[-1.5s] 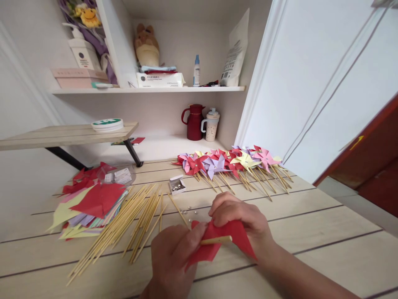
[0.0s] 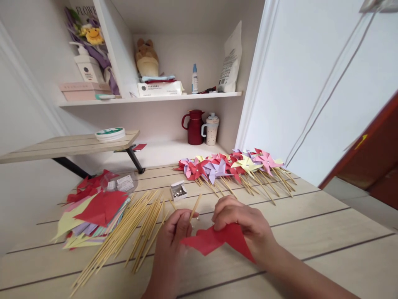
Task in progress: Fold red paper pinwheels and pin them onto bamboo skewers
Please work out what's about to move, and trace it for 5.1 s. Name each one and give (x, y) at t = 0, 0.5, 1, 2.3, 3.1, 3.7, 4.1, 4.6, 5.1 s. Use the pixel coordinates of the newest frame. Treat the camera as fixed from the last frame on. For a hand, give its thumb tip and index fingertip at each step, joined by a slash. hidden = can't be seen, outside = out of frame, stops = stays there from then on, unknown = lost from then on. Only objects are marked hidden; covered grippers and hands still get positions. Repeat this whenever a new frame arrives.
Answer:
red paper pinwheel: (219, 238) (219, 231) (218, 230) (214, 224) (214, 226) (218, 229) (217, 227) stops
bamboo skewer: (193, 210) (204, 217) (201, 214) (196, 208) (208, 213) (183, 205) (198, 209) (206, 213) (208, 214)
left hand: (191, 211)/(197, 220) (201, 221)/(200, 233) (199, 218)/(199, 231) (195, 212)/(193, 238) (204, 222)/(206, 241) (183, 210)/(188, 212) (193, 219)/(198, 230) (196, 227)/(199, 243) (195, 225)/(200, 240)
right hand: (216, 227)/(216, 233) (219, 222)/(217, 225) (219, 222)/(218, 224) (218, 217)/(216, 219) (217, 219)/(217, 221) (220, 222)/(217, 224) (220, 219)/(218, 223) stops

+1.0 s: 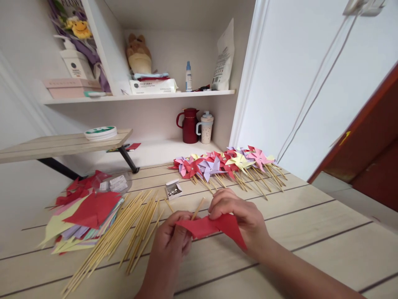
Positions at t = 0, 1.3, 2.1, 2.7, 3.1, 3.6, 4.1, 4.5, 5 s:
bamboo skewer: (195, 212) (190, 206) (202, 211) (177, 203) (192, 207) (200, 210) (202, 211) (207, 212) (207, 212)
left hand: (193, 216)/(193, 229) (189, 210)/(187, 235) (198, 219)/(201, 238) (177, 209)/(183, 210) (187, 217)/(192, 228) (190, 225)/(193, 241) (189, 223)/(194, 238) (191, 225)/(201, 230) (191, 225)/(200, 227)

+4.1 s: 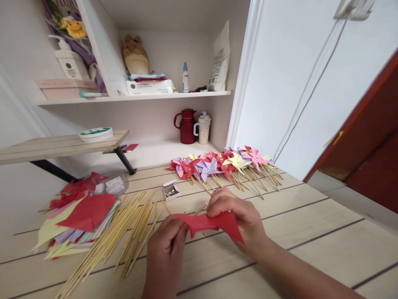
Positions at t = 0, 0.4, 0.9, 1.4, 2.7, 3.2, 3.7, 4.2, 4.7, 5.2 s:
red paper pinwheel: (208, 223) (209, 223) (210, 223) (210, 224) (212, 227) (204, 224) (212, 232) (213, 230) (214, 231) (215, 234)
bamboo skewer: (198, 212) (203, 213) (204, 213) (203, 213) (203, 215) (197, 224) (199, 217) (202, 218) (202, 218) (206, 220)
left hand: (185, 224)/(191, 239) (188, 226)/(198, 230) (188, 226)/(197, 228) (187, 227)/(195, 241) (182, 228)/(191, 242) (185, 232)/(193, 233) (183, 229)/(196, 237) (185, 230)/(192, 245) (184, 232)/(199, 227) (183, 236)/(190, 230)
right hand: (210, 216)/(209, 219) (211, 216)/(209, 219) (214, 218)/(211, 219) (212, 218)/(210, 220) (215, 222)/(212, 222) (214, 221)/(212, 214) (215, 228)/(212, 228) (216, 223)/(213, 224) (216, 224)/(213, 225) (213, 231)/(213, 233)

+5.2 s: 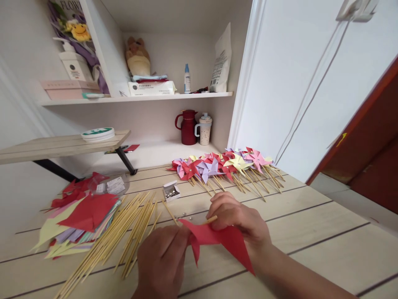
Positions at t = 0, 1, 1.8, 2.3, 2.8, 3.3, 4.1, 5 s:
red paper pinwheel: (216, 236) (215, 230) (222, 239) (217, 238) (218, 235) (201, 229) (189, 222) (197, 228)
bamboo skewer: (206, 222) (203, 232) (203, 229) (202, 226) (203, 225) (195, 215) hidden hidden
left hand: (183, 237)/(190, 231) (184, 240)/(192, 231) (187, 237)/(193, 228) (189, 240)/(194, 228) (182, 239)/(194, 225) (184, 230)/(190, 220) (169, 214)/(173, 208) (179, 222)/(186, 212)
right hand: (213, 232)/(214, 235) (221, 227)/(217, 223) (225, 226)/(215, 213) (222, 224)/(213, 219) (218, 219)/(213, 218) (210, 216)/(207, 198) (236, 208)/(226, 206) outside

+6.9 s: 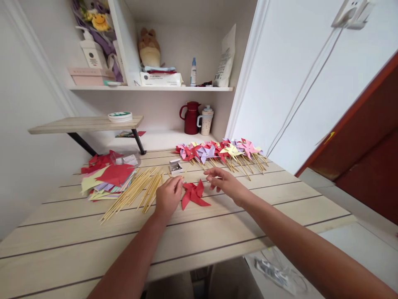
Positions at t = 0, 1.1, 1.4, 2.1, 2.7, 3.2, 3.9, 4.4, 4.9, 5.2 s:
red paper pinwheel: (193, 194) (193, 194) (193, 194) (193, 194) (192, 176) (192, 175) (188, 172) (192, 177) (188, 175) (174, 170)
bamboo skewer: hidden (221, 189) (226, 196) hidden hidden hidden hidden hidden hidden hidden
left hand: (181, 181)/(185, 179) (177, 180)/(180, 175) (175, 180)/(177, 176) (177, 180)/(181, 177) (184, 179)/(183, 175) (188, 182)/(187, 180) (181, 176)/(180, 184) (187, 181)/(185, 186) (183, 177)/(183, 180) (170, 172)/(172, 175)
right hand: (206, 178)/(205, 176) (208, 174)/(216, 180) (214, 181)/(214, 177) (197, 182)/(197, 185) (198, 168)/(198, 171) (199, 167)/(197, 171) (193, 170)/(190, 160) (191, 177)/(196, 177) (194, 170)/(195, 169) (195, 171)/(194, 166)

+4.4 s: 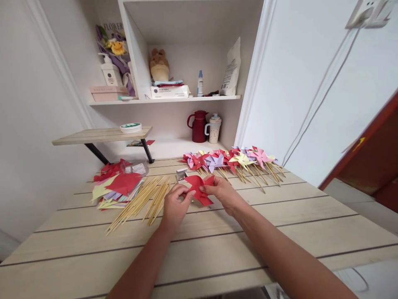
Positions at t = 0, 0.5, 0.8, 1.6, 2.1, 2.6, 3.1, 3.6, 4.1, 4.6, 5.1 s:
red paper pinwheel: (200, 188) (195, 186) (181, 179) (188, 182) (190, 182) (192, 183) (190, 186) (192, 190) (193, 192) (196, 193) (206, 170)
left hand: (194, 191)/(192, 197) (190, 188)/(190, 191) (177, 182)/(179, 185) (186, 184)/(186, 188) (189, 185)/(190, 189) (191, 186)/(191, 190) (190, 186)/(182, 198) (192, 190)/(192, 195) (195, 191)/(193, 197) (195, 191)/(193, 198) (189, 179)/(189, 176)
right hand: (199, 188)/(204, 188) (202, 181)/(202, 179) (203, 181)/(201, 177) (188, 197)/(190, 188) (193, 188)/(198, 192) (196, 187)/(201, 185) (199, 185)/(200, 177) (191, 194)/(190, 180) (201, 191)/(199, 193) (200, 192)/(200, 194) (209, 171)/(212, 177)

